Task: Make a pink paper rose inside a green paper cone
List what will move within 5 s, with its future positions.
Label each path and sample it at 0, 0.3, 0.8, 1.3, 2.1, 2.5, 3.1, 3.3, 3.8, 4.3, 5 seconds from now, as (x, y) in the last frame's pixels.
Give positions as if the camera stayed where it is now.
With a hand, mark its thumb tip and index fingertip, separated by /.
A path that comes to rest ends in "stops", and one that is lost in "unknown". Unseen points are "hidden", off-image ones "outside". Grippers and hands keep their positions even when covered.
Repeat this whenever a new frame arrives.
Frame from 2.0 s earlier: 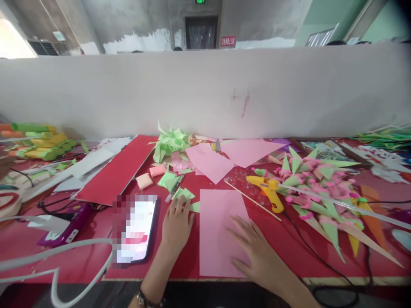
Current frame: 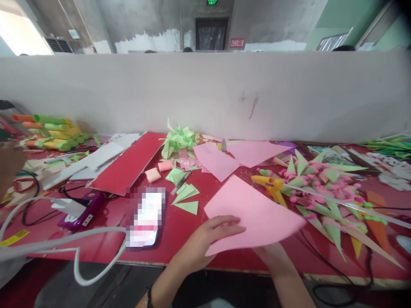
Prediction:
pink paper sheet: (250, 218) (237, 210) (243, 214) (243, 214) (230, 208) (230, 209) (232, 214) (232, 215) (233, 218) (233, 219) (231, 221)
smartphone: (147, 219) (147, 219) (147, 219) (155, 214) (162, 206) stops
left hand: (232, 241)/(246, 228) (233, 244)/(231, 214) (166, 225)/(140, 204) (160, 228)/(143, 204) (230, 204)/(231, 206) (226, 204)/(226, 214) (226, 205)/(228, 212) (227, 207)/(227, 212) (228, 211)/(230, 207) (229, 210)/(234, 209) (226, 208)/(229, 210)
right hand: (253, 216)/(236, 202) (242, 216)/(238, 205) (246, 212)/(247, 200) (246, 211)/(247, 198) (233, 201)/(235, 184) (234, 196)/(228, 194) (234, 202)/(227, 198) (234, 203)/(228, 199) (234, 206)/(228, 203) (234, 207)/(228, 206) (236, 201)/(230, 195)

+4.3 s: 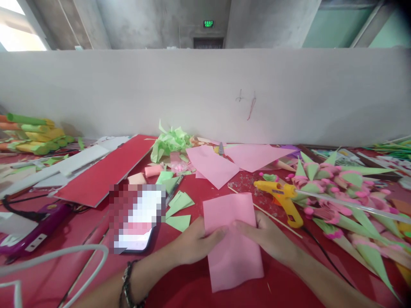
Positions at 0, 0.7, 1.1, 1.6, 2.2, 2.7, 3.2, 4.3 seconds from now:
pink paper sheet: (233, 240) (231, 243) (239, 252) (233, 249) (232, 237) (229, 225) (224, 216) (232, 296)
left hand: (227, 228)/(234, 226) (223, 224)/(228, 227) (226, 228)/(231, 238) (225, 224)/(229, 235) (227, 230)/(230, 239) (222, 220)/(226, 230) (219, 215)/(221, 233) (227, 259)/(235, 253)
right hand: (233, 222)/(226, 221) (237, 214)/(228, 206) (251, 200)/(251, 215) (240, 211)/(249, 230) (246, 204)/(247, 221) (243, 207)/(250, 233) unknown

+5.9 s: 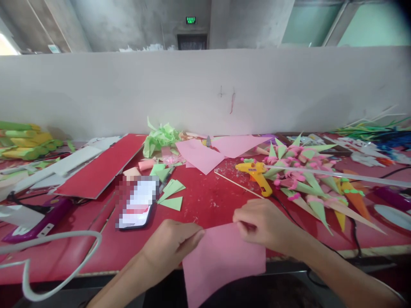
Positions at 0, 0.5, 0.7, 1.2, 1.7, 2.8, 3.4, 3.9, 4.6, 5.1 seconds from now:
pink paper sheet: (222, 257) (221, 255) (219, 256) (232, 246) (226, 254) (226, 221) (220, 246) (219, 244) (223, 222) (222, 226)
left hand: (200, 233)/(185, 249) (204, 233)/(193, 244) (208, 221)/(203, 230) (178, 210)/(179, 219) (210, 227)/(198, 241) (183, 216)/(189, 211) (219, 243)/(219, 231) (225, 256)/(221, 241) (189, 202)/(188, 187) (206, 182)/(204, 199)
right hand: (244, 223)/(246, 231) (228, 222)/(229, 230) (218, 221)/(225, 230) (238, 212)/(243, 223) (228, 225)/(234, 235) (242, 205)/(244, 216) (212, 257)/(218, 228) (213, 266)/(211, 226) (243, 205)/(248, 223) (249, 201)/(244, 213)

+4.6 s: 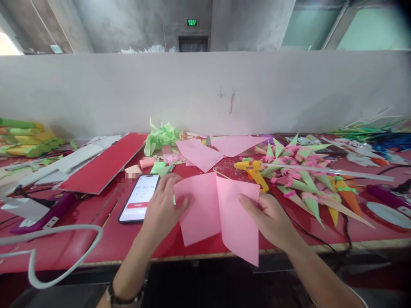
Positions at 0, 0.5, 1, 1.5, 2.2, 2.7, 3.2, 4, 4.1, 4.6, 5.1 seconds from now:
pink paper sheet: (220, 214) (219, 217) (216, 216) (215, 216) (208, 210) (209, 218) (248, 209) (221, 218) (220, 217) (215, 217) (212, 216)
left hand: (188, 195)/(188, 182) (204, 176)/(203, 192) (202, 174)/(196, 191) (200, 173)/(193, 192) (170, 185)/(171, 197) (162, 191)/(158, 208) unknown
right hand: (239, 198)/(243, 215) (244, 194)/(240, 206) (242, 193)/(246, 213) (239, 197)/(252, 216) (246, 191)/(246, 204) (247, 190)/(245, 204) (269, 188)/(261, 188) (236, 200)/(232, 198) (235, 200)/(229, 188) (236, 219)/(229, 223) (220, 206)/(224, 213)

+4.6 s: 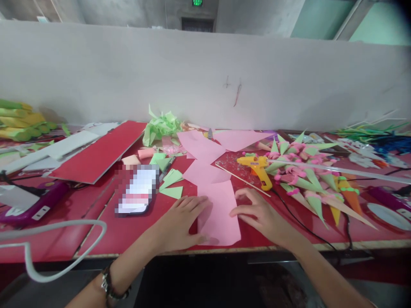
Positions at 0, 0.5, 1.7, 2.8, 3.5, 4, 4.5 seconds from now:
left hand: (210, 238)/(213, 201) (207, 229)/(208, 196) (206, 231)/(207, 194) (201, 241)/(212, 211) (211, 245)/(219, 213) (207, 284)/(217, 229) (182, 282)/(203, 245)
right hand: (239, 215)/(232, 219) (224, 201)/(227, 209) (216, 200)/(222, 206) (240, 221)/(230, 211) (243, 218)/(233, 208) (231, 238)/(214, 228) (246, 213)/(236, 204)

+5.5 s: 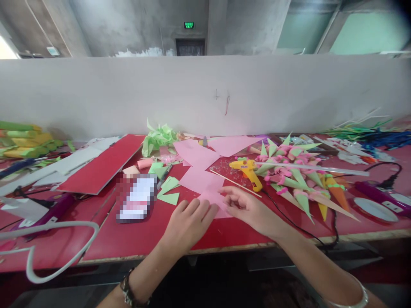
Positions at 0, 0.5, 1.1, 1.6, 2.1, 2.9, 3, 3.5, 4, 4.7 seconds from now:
pink paper sheet: (215, 204) (209, 225) (211, 216) (210, 217) (210, 217) (210, 217) (211, 216) (210, 214) (221, 212) (231, 216)
left hand: (205, 212)/(213, 207) (192, 211)/(205, 206) (204, 231)/(204, 230) (194, 225)/(197, 218) (190, 245)/(205, 233) (179, 252)/(196, 236) (177, 252)/(195, 236) (190, 245)/(198, 236) (209, 216)/(212, 211) (218, 213)/(216, 203)
right hand: (226, 206)/(219, 193) (231, 211)/(216, 210) (221, 226)/(218, 228) (218, 216)/(226, 221) (219, 215)/(220, 217) (249, 227)/(227, 225) (249, 224)/(229, 223) (219, 220)/(208, 210) (229, 200)/(222, 208) (228, 201)/(223, 201)

